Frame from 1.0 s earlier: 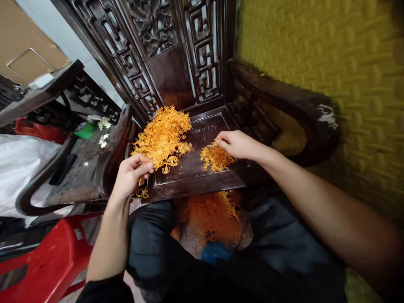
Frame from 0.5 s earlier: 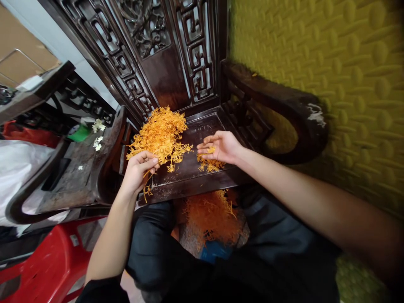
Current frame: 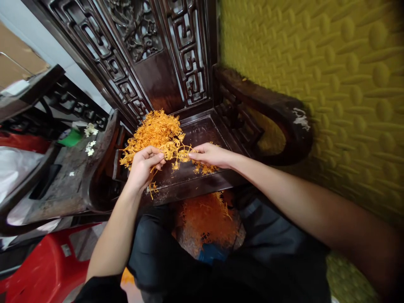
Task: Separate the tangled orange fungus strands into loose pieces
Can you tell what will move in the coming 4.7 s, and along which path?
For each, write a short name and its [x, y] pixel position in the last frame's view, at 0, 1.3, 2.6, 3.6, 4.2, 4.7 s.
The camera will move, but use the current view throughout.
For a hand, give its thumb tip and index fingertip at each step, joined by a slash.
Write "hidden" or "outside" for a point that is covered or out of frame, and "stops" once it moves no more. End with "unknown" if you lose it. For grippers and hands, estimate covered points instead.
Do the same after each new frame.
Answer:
orange branched sprig: [173, 155] [184, 162] [177, 168] [180, 169] [183, 175] [183, 179]
left hand: [165, 155]/[160, 156] [181, 174]/[174, 174] [175, 172]/[170, 175] [174, 174]/[172, 178] [177, 178]/[178, 182] [175, 176]/[170, 180]
right hand: [186, 154]/[195, 162] [209, 109]/[209, 119] [177, 157]/[187, 161] [184, 157]/[184, 156] [188, 169]/[182, 160] [217, 101]/[217, 113]

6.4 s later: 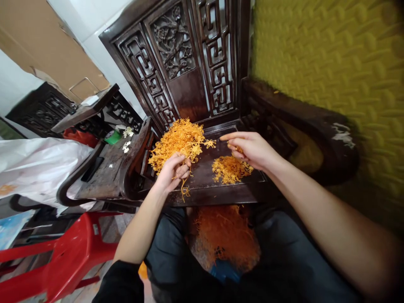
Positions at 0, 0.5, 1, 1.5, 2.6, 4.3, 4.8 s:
orange branched sprig: [191, 157] [198, 156] [173, 159] [193, 158] [200, 158] [234, 222] [222, 226]
left hand: [187, 157]/[183, 160] [192, 156]/[186, 159] [172, 153]/[167, 156] [194, 159]/[188, 162] [194, 159]/[188, 162] [220, 217]/[220, 218] [174, 161]/[174, 159]
right hand: [222, 140]/[223, 140] [220, 133]/[210, 157] [238, 145]/[237, 148] [223, 149]/[223, 151] [208, 158]/[219, 164] [235, 156]/[233, 154] [221, 158]/[220, 151]

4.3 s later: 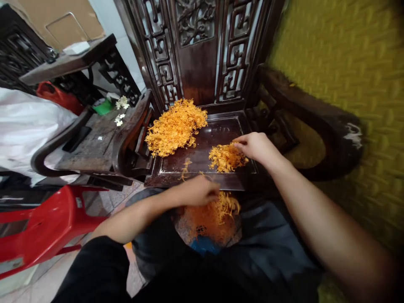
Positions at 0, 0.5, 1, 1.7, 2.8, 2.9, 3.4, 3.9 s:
orange branched sprig: [224, 205] [212, 208] hidden hidden hidden hidden hidden hidden
orange branched sprig: hidden hidden [168, 146] [208, 11] [204, 157] [208, 161] [202, 153] [200, 163]
left hand: [216, 199]/[214, 200] [174, 142]/[173, 140] [167, 137]/[168, 137] [171, 146]/[167, 138] [213, 136]/[201, 144] [213, 136]/[200, 144] [211, 135]/[205, 141] [213, 147]/[204, 154]
right hand: [236, 145]/[234, 143] [222, 145]/[221, 138] [176, 147]/[173, 144] outside/[200, 14] [204, 123]/[206, 132] [216, 114]/[217, 124] [225, 129]/[225, 134] [228, 143]/[229, 141]

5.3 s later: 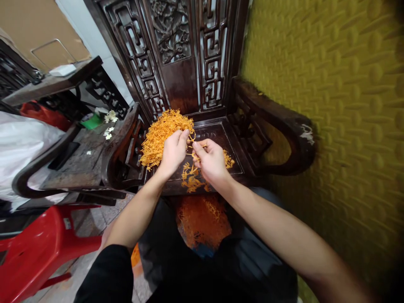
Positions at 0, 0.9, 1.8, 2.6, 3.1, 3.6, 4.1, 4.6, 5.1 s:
orange branched sprig: [193, 167] [228, 157] [237, 148] [210, 155] [199, 160] [190, 155] [184, 177] [186, 167] [195, 170]
left hand: [193, 130]/[188, 145] [217, 137]/[218, 143] [205, 140]/[207, 141] [192, 157]/[203, 151] [176, 144]/[178, 138] [166, 144]/[165, 150] [187, 151]/[182, 147] [188, 154]/[185, 145] [191, 155]/[190, 132]
right hand: [190, 141]/[194, 148] [240, 139]/[232, 138] [237, 135]/[248, 129] [210, 153]/[212, 150] [201, 156]/[206, 160] [212, 147]/[210, 144] [185, 158]/[185, 150] [182, 159]/[186, 155] [191, 152]/[191, 154]

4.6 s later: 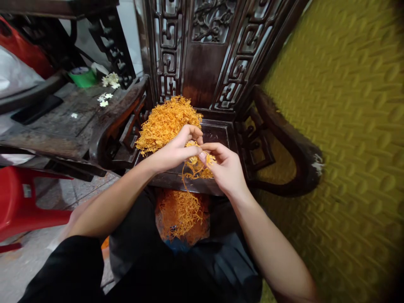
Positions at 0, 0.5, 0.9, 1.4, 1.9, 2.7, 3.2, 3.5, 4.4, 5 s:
orange branched sprig: [197, 164] [206, 170] [219, 181] [231, 188] [235, 183] [232, 178] [229, 166] [222, 166] [227, 171] [253, 174]
left hand: [204, 151]/[202, 139] [209, 153]/[212, 127] [208, 167]/[216, 149] [215, 175]/[226, 158] [226, 167]/[226, 163] [225, 174]/[227, 157] [232, 160]/[233, 156] [233, 166]/[226, 155] [239, 165]/[224, 157] [221, 150]/[220, 143]
right hand: [197, 155]/[199, 150] [208, 150]/[204, 151] [211, 159]/[212, 166] [222, 163]/[223, 171] [229, 160]/[228, 171] [244, 160]/[244, 159] [238, 152]/[237, 156] [231, 153]/[230, 155] [235, 149]/[241, 158] [267, 146]/[266, 152]

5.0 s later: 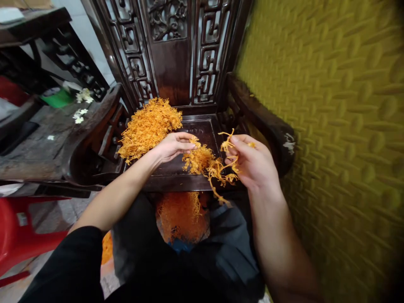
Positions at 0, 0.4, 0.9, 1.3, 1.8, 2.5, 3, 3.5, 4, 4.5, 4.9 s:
orange branched sprig: [222, 167] [220, 162] [211, 160] [226, 158] [216, 166] [219, 182] [215, 154] [220, 155] [224, 163] stops
left hand: [195, 147]/[195, 140] [201, 152]/[202, 143] [214, 155]/[212, 155] [211, 164]/[207, 167] [219, 152]/[218, 152] [203, 157]/[198, 156] [218, 157]/[206, 151] [216, 178]/[211, 182] [207, 151]/[203, 142] [206, 150]/[208, 148] [199, 165]/[210, 158]
right hand: [228, 137]/[231, 143] [230, 151]/[232, 139] [212, 145]/[214, 137] [239, 133]/[246, 133] [221, 143]/[224, 146] [220, 147]/[230, 150] [222, 148]/[224, 137] [225, 138]/[234, 137] [233, 143]/[242, 140] [232, 141]/[240, 139] [225, 146]/[234, 130]

